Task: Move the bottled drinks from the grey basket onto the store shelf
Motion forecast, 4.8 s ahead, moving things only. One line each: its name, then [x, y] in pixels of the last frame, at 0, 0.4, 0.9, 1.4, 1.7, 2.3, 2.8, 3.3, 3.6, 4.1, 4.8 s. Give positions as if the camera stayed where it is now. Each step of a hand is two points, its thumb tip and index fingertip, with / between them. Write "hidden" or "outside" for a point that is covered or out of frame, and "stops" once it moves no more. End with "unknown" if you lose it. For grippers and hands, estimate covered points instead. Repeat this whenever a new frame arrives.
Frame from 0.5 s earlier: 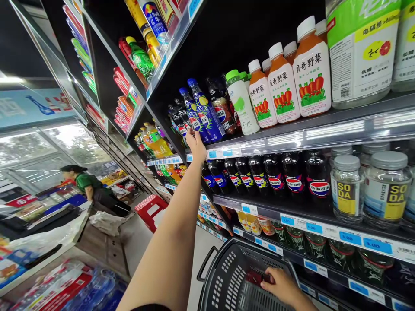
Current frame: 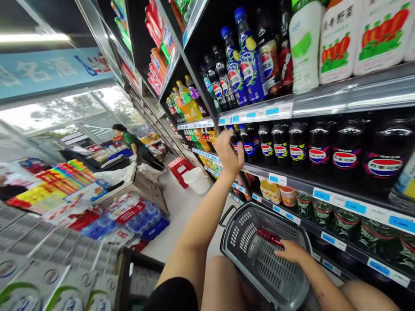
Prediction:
red drink bottle with grey cap: [269, 237] [269, 237] [269, 237] [269, 237] [269, 237] [262, 250] [271, 242] [256, 255] [275, 253] [295, 253] [297, 262]
left hand: [240, 145]/[233, 132] [247, 271]/[247, 259] [272, 270]/[269, 266] [272, 250]/[268, 246] [280, 242]/[280, 237] [275, 256]/[276, 254] [270, 235]/[269, 233] [241, 235]/[244, 228] [288, 264]/[270, 220] [312, 283]/[278, 222] [332, 310]/[300, 248]
right hand: [277, 253]/[276, 248] [270, 266]/[272, 259] [265, 265]/[267, 257] [269, 267]/[271, 260] [276, 270]/[277, 263] [276, 268]/[279, 263] [278, 260]/[276, 245] [278, 246]/[262, 266] [294, 271]/[283, 267] [294, 294]/[293, 256] [305, 279]/[312, 256]

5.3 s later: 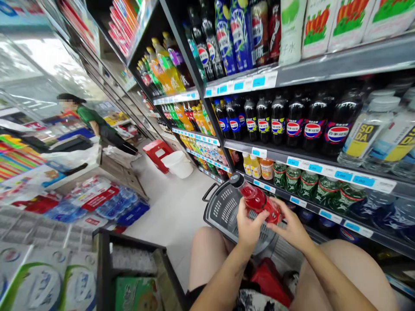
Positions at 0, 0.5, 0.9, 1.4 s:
red drink bottle with grey cap: [256, 200] [254, 178] [244, 7] [260, 20]
left hand: [269, 208]/[255, 197] [267, 184]/[256, 172] [271, 3]/outside [270, 30]/[255, 19]
right hand: [266, 223]/[269, 198] [263, 206]/[271, 189] [269, 196]/[277, 185] [277, 191]/[281, 182]

